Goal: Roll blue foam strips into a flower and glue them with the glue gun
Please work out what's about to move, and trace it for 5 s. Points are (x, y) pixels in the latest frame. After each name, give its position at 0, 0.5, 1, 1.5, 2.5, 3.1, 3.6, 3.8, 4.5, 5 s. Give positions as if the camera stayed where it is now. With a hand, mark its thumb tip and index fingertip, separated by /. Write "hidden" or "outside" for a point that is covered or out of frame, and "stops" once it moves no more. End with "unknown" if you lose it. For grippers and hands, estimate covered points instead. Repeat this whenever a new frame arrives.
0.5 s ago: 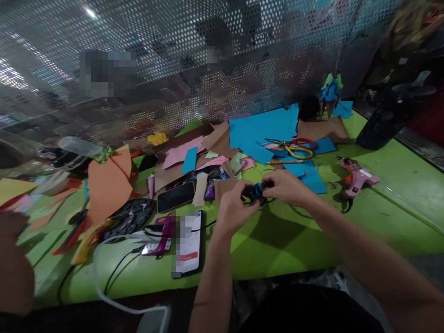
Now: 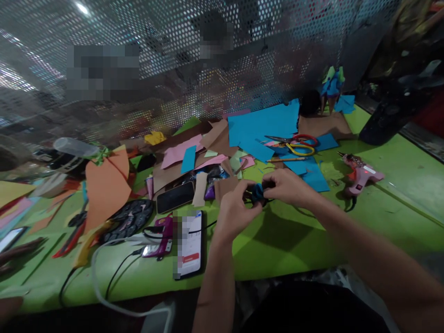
blue foam flower: (256, 193) (257, 194) (263, 188) (266, 189) (264, 190) (264, 189) (255, 181) (247, 177) (251, 180) (249, 181)
left hand: (259, 202)/(258, 188) (267, 203)/(261, 178) (260, 193)/(265, 181) (260, 192)/(267, 177) (264, 197)/(268, 175) (264, 194)/(267, 171) (254, 187)/(256, 170) (247, 183)/(248, 167) (249, 184)/(252, 169) (250, 188)/(253, 170)
right hand: (268, 193)/(268, 195) (269, 192)/(273, 193) (270, 190)/(267, 193) (272, 190)/(270, 191) (272, 191)/(270, 190) (271, 189)/(270, 190) (262, 179)/(265, 182) (259, 183)/(262, 183) (259, 187)/(259, 189) (259, 185)/(255, 188)

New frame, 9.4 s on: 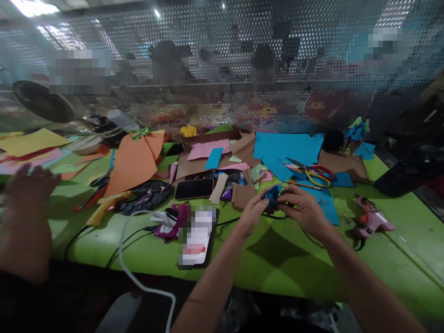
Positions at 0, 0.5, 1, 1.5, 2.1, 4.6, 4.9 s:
blue foam flower: (273, 196) (272, 197) (272, 197) (275, 198) (274, 195) (248, 190) (263, 186)
right hand: (277, 204)/(273, 206) (278, 204)/(274, 207) (278, 207)/(274, 208) (277, 206)/(277, 209) (278, 206)/(276, 210) (258, 209)/(254, 206) (275, 193)/(270, 189)

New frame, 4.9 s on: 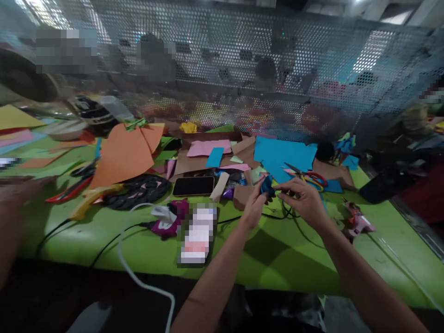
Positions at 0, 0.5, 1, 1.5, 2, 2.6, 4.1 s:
blue foam flower: (267, 186) (273, 191) (272, 193) (274, 195) (274, 200) (276, 199) (277, 204)
pink glue gun: (359, 222) (359, 222) (359, 222) (359, 222) (359, 222) (359, 222) (375, 213)
left hand: (269, 192)/(268, 177) (274, 198)/(276, 183) (272, 199)/(275, 188) (273, 201)/(273, 191) (272, 209)/(277, 195) (277, 201)/(280, 195) (280, 206)/(281, 195)
right hand: (280, 192)/(275, 189) (281, 195)/(276, 196) (285, 197)/(281, 192) (288, 197)/(285, 190) (286, 200)/(280, 197) (288, 200)/(280, 200) (366, 221)/(370, 222)

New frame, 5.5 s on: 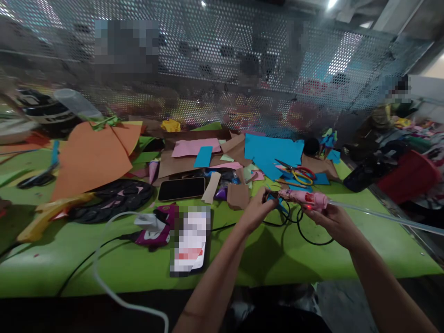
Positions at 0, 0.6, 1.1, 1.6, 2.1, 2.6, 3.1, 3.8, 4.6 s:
pink glue gun: (309, 200) (310, 200) (309, 199) (311, 201) (310, 199) (311, 200) (311, 200) (357, 195) hidden
right hand: (303, 209)/(293, 201) (305, 209)/(298, 203) (303, 208)/(294, 199) (307, 211)/(303, 206) (305, 209)/(298, 200) (306, 209)/(302, 204) (307, 210)/(302, 205) (355, 198)/(338, 202) unknown

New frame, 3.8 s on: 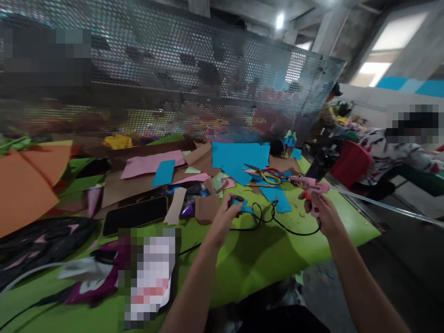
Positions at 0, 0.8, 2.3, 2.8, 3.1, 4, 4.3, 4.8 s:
pink glue gun: (314, 189) hidden (315, 202) stops
left hand: (242, 203)/(242, 202) (242, 206)/(243, 201) (251, 208)/(244, 202) (251, 209)/(245, 202) (251, 209)/(245, 202) (250, 209)/(244, 202) (251, 210)/(244, 202) (255, 212)/(247, 205)

